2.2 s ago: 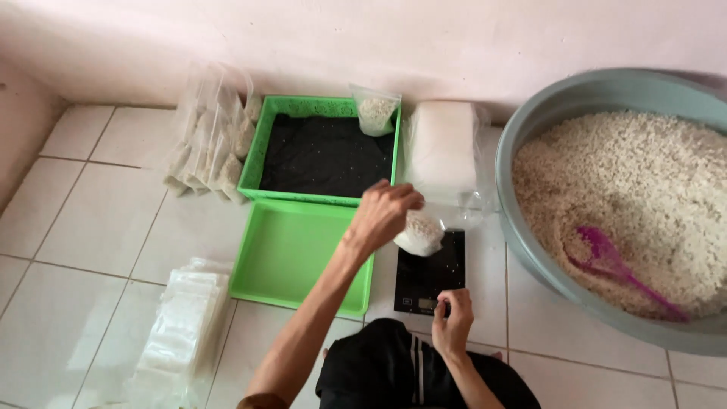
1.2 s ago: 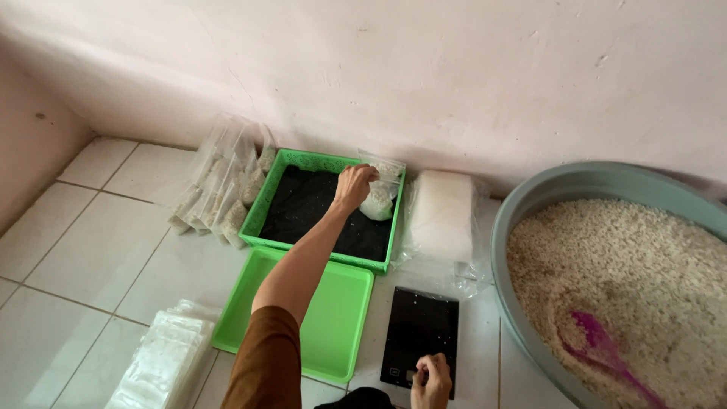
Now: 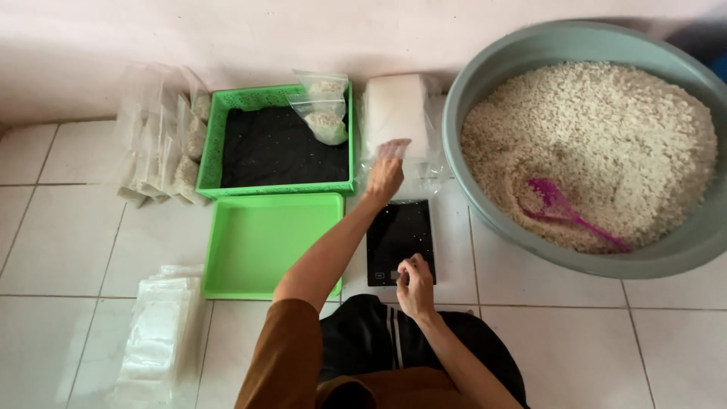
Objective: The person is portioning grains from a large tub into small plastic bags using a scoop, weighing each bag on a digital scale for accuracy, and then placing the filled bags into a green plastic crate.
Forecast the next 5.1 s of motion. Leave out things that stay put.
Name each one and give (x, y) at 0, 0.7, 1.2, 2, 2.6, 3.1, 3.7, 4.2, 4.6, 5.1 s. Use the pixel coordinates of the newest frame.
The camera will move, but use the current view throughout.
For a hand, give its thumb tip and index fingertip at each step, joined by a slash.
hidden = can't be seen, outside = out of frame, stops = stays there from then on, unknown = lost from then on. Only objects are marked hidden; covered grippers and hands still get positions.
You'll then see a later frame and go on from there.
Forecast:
empty clear zip bag: hidden hidden (402, 185) (395, 181) (388, 194) (392, 201) (394, 233) (408, 239) (401, 239) (402, 248)
empty clear zip bag: hidden hidden hidden (395, 162) (390, 168) (403, 186) (421, 215) (417, 215) (415, 219) (406, 219)
left hand: (395, 163)/(411, 141) (410, 173)/(407, 177) (412, 209)/(410, 208) (395, 210)/(397, 214) (376, 223)/(383, 227) (365, 219)/(373, 218) (395, 247)/(402, 248) (425, 279)/(417, 278) (402, 266)/(413, 267) (387, 261)/(369, 233)
right hand: (403, 275)/(401, 275) (401, 276)/(399, 275) (417, 225)/(425, 210) (412, 211)/(438, 185) (415, 162)/(421, 154) (421, 176)/(417, 165) (444, 210)/(432, 204) (433, 219)/(456, 194) (423, 222)/(425, 216) (430, 205)/(416, 202)

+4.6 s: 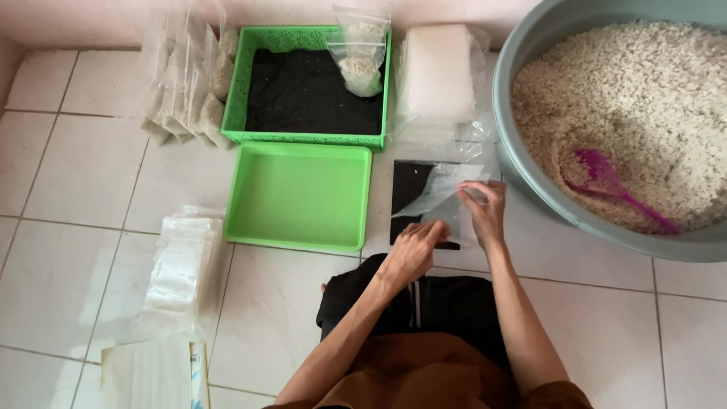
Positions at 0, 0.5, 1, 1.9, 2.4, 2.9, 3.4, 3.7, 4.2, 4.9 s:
empty clear zip bag: (432, 209) (434, 219) (419, 215) (416, 214) (451, 210) (436, 239) (432, 232) (427, 198) (458, 216) (457, 232)
empty clear zip bag: (450, 190) (443, 188) (436, 158) (441, 103) hidden hidden hidden hidden hidden hidden
left hand: (431, 237)/(443, 240) (415, 231)/(400, 201) (413, 225)/(392, 191) (416, 232)/(430, 227) (459, 237)/(464, 227) (469, 254)/(460, 233) (455, 244)/(450, 236) (455, 235)/(453, 230) (444, 231)/(437, 243) (473, 265)/(465, 194)
right hand: (456, 193)/(459, 186) (470, 176)/(454, 171) (451, 165)/(455, 149) (457, 173)/(474, 164) (457, 232)/(460, 241) (456, 239)/(460, 249) (447, 252)/(455, 258) (451, 238)/(455, 259) (455, 241)/(465, 254) (480, 245)/(496, 253)

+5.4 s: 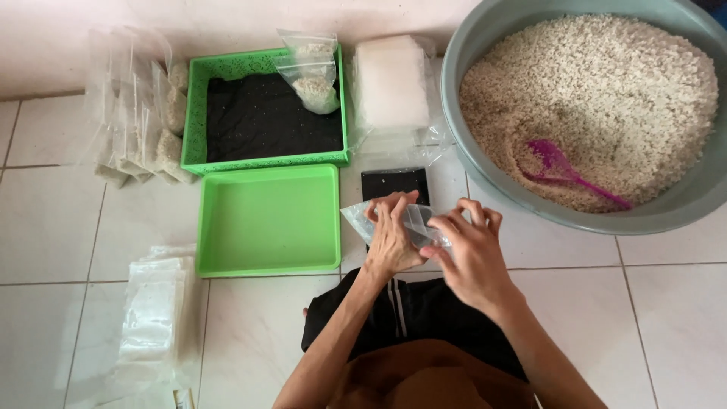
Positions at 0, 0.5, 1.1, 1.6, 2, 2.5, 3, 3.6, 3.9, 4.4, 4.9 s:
empty clear zip bag: (403, 225) (413, 220) (422, 220) (524, 161) (571, 118) (562, 109) (565, 116) (564, 113) (568, 112) (579, 125) (572, 133)
magenta plastic scoop: (566, 172) (566, 172) (566, 172) (566, 172) (577, 176) (621, 157) (612, 146) (633, 148) (670, 145) (714, 125) (688, 127)
left hand: (435, 240)/(415, 194) (435, 230)/(408, 193) (442, 233)/(416, 201) (538, 196)/(524, 114) (602, 146)/(576, 83) (594, 142)/(565, 78) (597, 149)/(574, 76) (589, 158)/(572, 62) (590, 157)/(577, 70) (586, 165)/(596, 85) (587, 186)/(597, 105)
right hand: (419, 245)/(429, 228) (416, 242)/(422, 243) (463, 237)/(444, 238) (617, 188)/(624, 175) (615, 196)/(618, 183) (643, 182)/(644, 154) (624, 162)/(636, 164) (659, 169)/(653, 162) (715, 171)/(710, 156) outside outside

